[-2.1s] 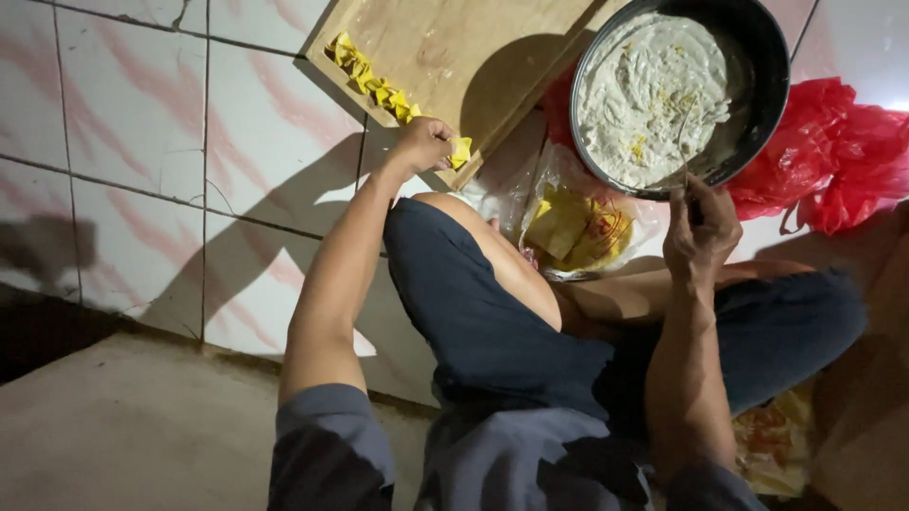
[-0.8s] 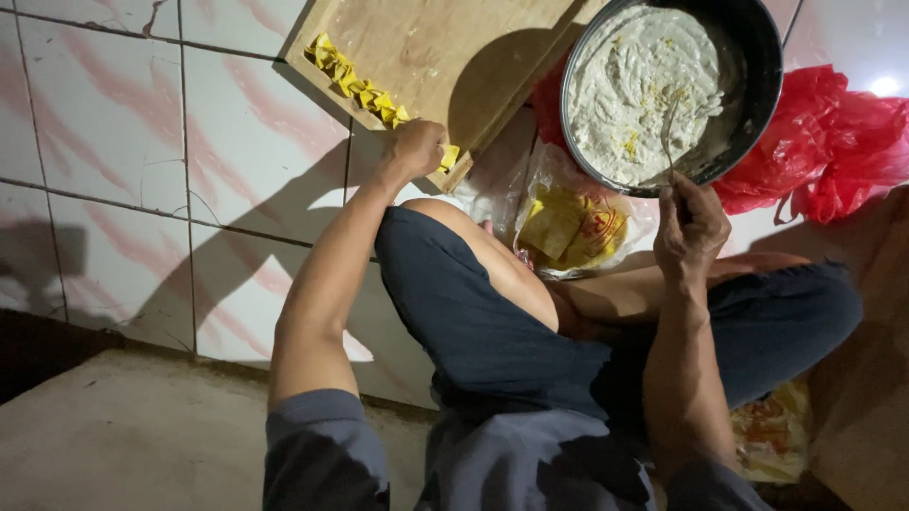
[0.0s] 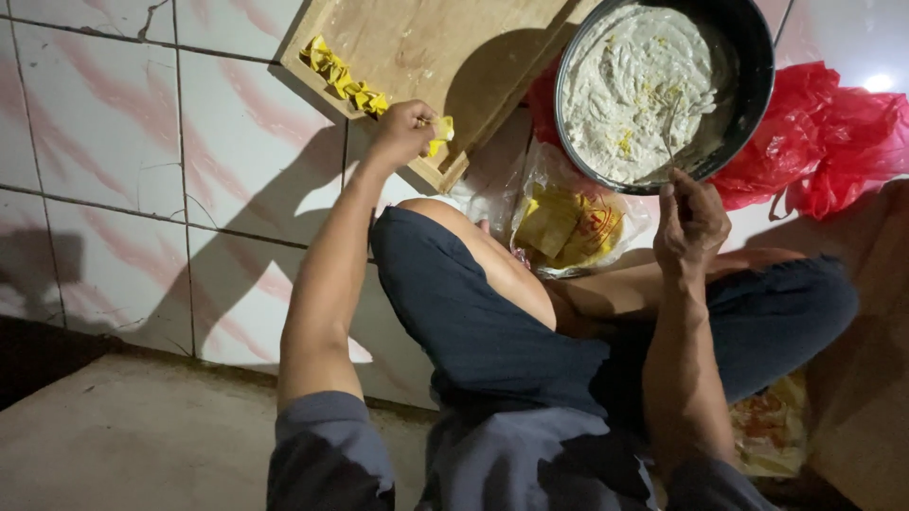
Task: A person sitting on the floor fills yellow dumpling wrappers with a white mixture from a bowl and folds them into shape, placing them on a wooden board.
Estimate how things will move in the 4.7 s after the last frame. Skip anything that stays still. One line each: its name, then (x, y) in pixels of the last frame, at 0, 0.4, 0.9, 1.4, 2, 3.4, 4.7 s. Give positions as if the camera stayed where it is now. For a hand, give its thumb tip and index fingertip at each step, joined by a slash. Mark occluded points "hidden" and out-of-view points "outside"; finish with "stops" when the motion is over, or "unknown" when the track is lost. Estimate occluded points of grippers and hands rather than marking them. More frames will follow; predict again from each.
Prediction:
metal fork: (668, 142) (662, 143) (666, 145) (664, 144) (664, 144) (728, 150) (700, 156)
folded yellow dumpling: (440, 135) (443, 150) (442, 153) (451, 156) (449, 158) (442, 153) (442, 153)
left hand: (436, 129)/(437, 119) (436, 150)/(438, 140) (439, 160)/(448, 136) (443, 155)/(446, 152) (444, 171)/(441, 166) (561, 239)/(552, 235) (554, 227)/(557, 231)
right hand: (669, 185)/(674, 175) (664, 187)/(670, 175) (667, 188)/(671, 176) (664, 187)/(671, 177) (667, 187)/(670, 178) (725, 194)/(730, 180) (707, 197)/(709, 187)

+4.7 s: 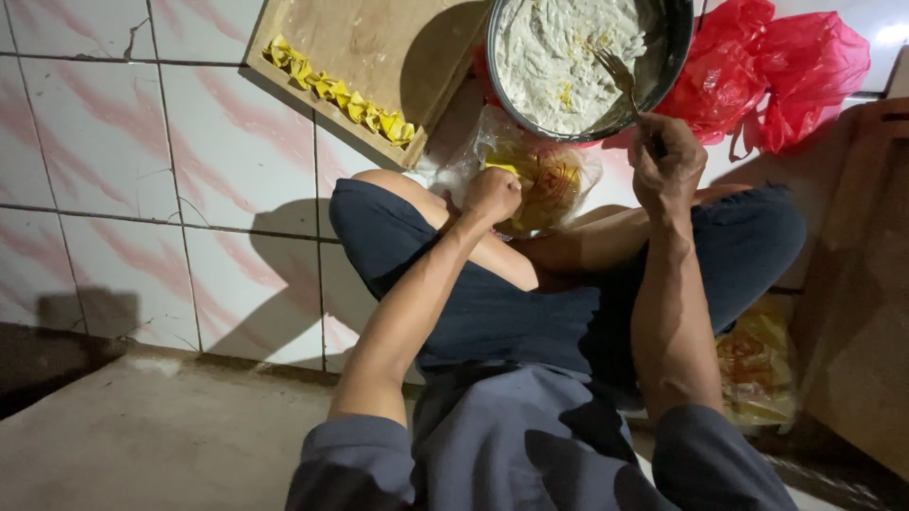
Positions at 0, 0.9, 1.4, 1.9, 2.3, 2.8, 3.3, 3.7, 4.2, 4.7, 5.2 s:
metal fork: (628, 91) (546, 149) (568, 137) (549, 140) (581, 105) (574, 102) (576, 95) (532, 90) (497, 96) (488, 90) (513, 122)
yellow dumpling wrapper: (506, 172) (516, 173) (510, 166) (438, 113) (445, 57) (462, 61) (461, 59) (467, 62) (467, 78) stops
left hand: (515, 189)/(519, 193) (511, 188)/(514, 186) (482, 162)/(483, 156) (415, 97)/(419, 102) (408, 35)/(419, 33) (436, 38)/(456, 43) (431, 37)/(453, 29) (438, 36)/(461, 38) (426, 58)/(446, 58) (416, 43)/(442, 51) (422, 53)/(446, 57)
right hand: (642, 132)/(640, 120) (531, 183)/(542, 179) (550, 174)/(552, 173) (548, 167)/(552, 171) (606, 113)/(589, 102) (619, 120)/(594, 120) (601, 102)/(586, 105) (567, 133)/(552, 103) (518, 134)/(509, 118) (515, 118)/(493, 95) (547, 156)/(526, 135)

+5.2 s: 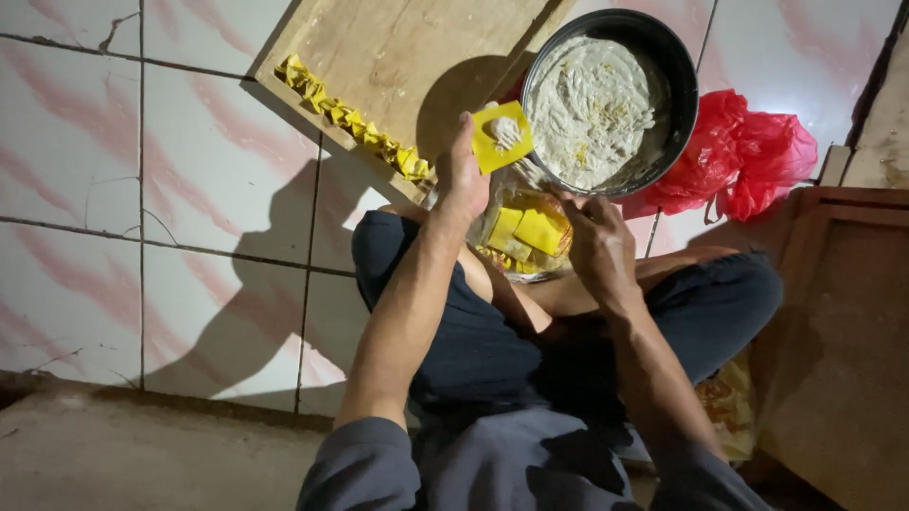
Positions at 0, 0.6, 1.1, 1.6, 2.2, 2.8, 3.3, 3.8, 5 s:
metal fork: (548, 186) (609, 170) (599, 171) (603, 185) (535, 184) (602, 177) (626, 175) (663, 165) (637, 169)
yellow dumpling wrapper: (501, 136) (534, 163) (511, 147) (515, 143) (509, 157) (537, 172) (555, 191) (583, 170) (576, 192)
left hand: (468, 112)/(483, 116) (532, 124)/(528, 137) (484, 123)/(494, 122) (491, 119)/(498, 117) (475, 135)/(496, 129) (525, 139)/(529, 144) (561, 173)/(573, 172) (584, 198)/(578, 163) (580, 191)/(578, 189)
right hand: (578, 220)/(561, 199) (567, 201)/(583, 178) (615, 192)/(604, 184) (619, 189)/(608, 180) (552, 208)/(549, 194) (555, 195)/(572, 172) (568, 199)/(578, 193) (598, 183)/(618, 166) (578, 190)/(602, 167)

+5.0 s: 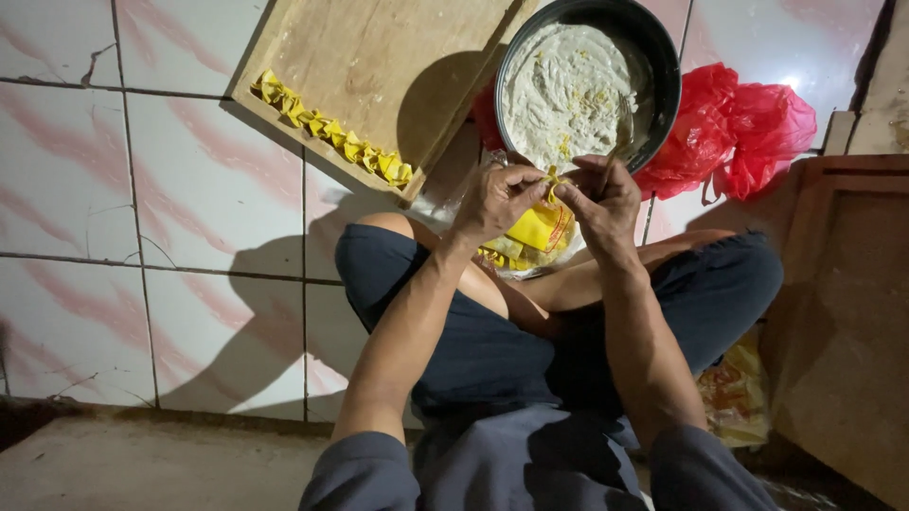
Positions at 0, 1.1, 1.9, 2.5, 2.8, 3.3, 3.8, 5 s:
metal fork: (614, 156) (592, 141) (590, 141) (647, 141) (669, 132) (658, 129) (657, 127) (653, 139)
yellow dumpling wrapper: (552, 185) (562, 195) (557, 181) (533, 178) (450, 140) (277, 47) (270, 55) (269, 129)
left hand: (554, 184)/(554, 182) (540, 201)/(567, 186) (547, 189)/(556, 183) (525, 177)/(535, 176) (453, 125)/(463, 123) (280, 39)/(280, 45) (262, 73)/(270, 60) (542, 210)/(537, 219)
right hand: (554, 183)/(578, 157) (550, 189)/(578, 159) (560, 183)/(568, 173) (623, 184)/(644, 194) (637, 172)/(647, 171) (626, 163)/(635, 151) (624, 158)/(632, 147) (624, 168)/(630, 155)

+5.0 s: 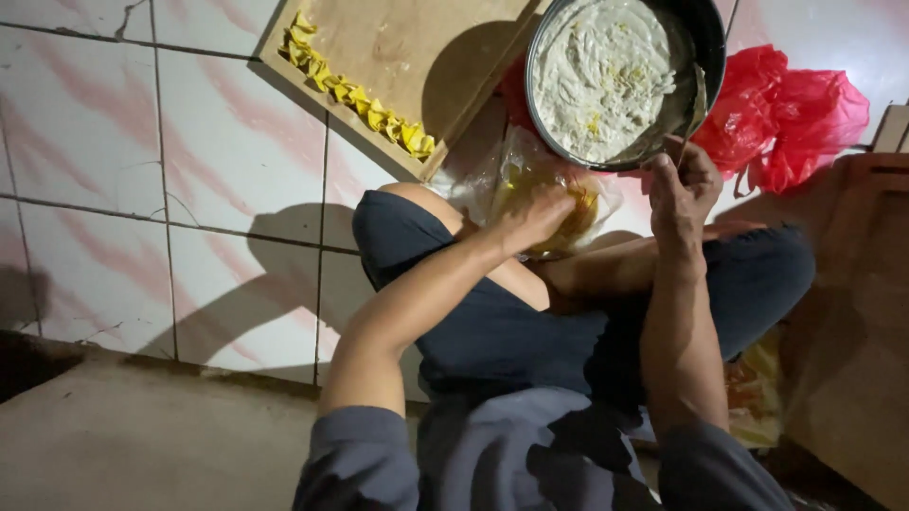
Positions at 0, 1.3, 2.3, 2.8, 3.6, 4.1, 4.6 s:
metal fork: (692, 125) (516, 90) (403, 109) (400, 125) (632, 127) (601, 141) (595, 143)
yellow dumpling wrapper: hidden (437, 75) (454, 72) (458, 72) (489, 81) (524, 82) (523, 78)
left hand: (566, 194)/(560, 204) (406, 72)/(400, 63) (429, 62)/(438, 57) (432, 60)/(441, 59) (463, 60)/(472, 59) (491, 57)/(514, 53) (495, 57)/(516, 45)
right hand: (657, 154)/(665, 141) (519, 144)/(513, 132) (456, 151)/(464, 132) (445, 161)/(448, 147) (666, 155)/(639, 132) (644, 163)/(622, 161) (619, 152)/(599, 144)

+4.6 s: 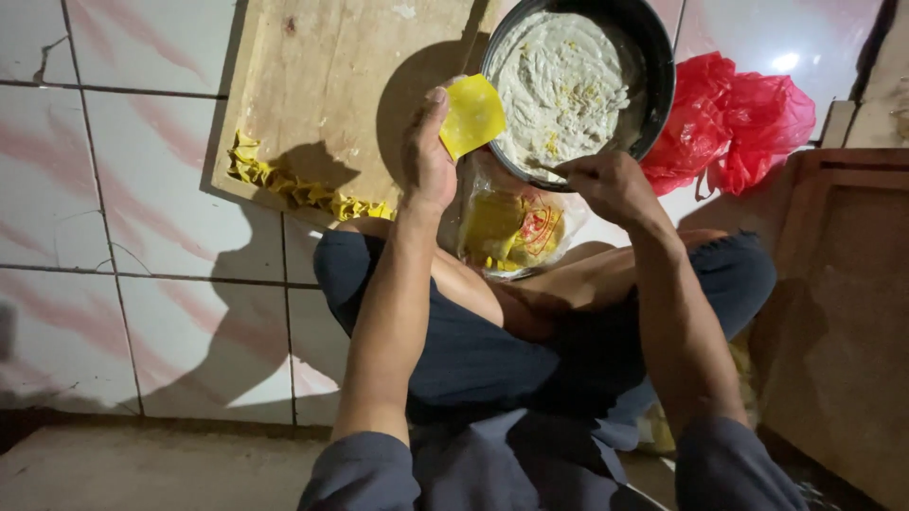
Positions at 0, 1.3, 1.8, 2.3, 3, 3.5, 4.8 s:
metal fork: (551, 169) (558, 155) (551, 174) (549, 155) (525, 150) (571, 181) (530, 152)
left hand: (438, 97)/(459, 80) (430, 90)/(444, 89) (433, 90)/(446, 91) (424, 84)/(440, 88) (434, 90)/(449, 93) (424, 86)/(445, 93) (443, 93)/(456, 94)
right hand: (575, 178)/(556, 170) (592, 179)/(576, 171) (573, 186)/(558, 175) (576, 174)/(564, 166) (561, 193)/(548, 170) (583, 187)/(580, 168) (558, 187)/(555, 166)

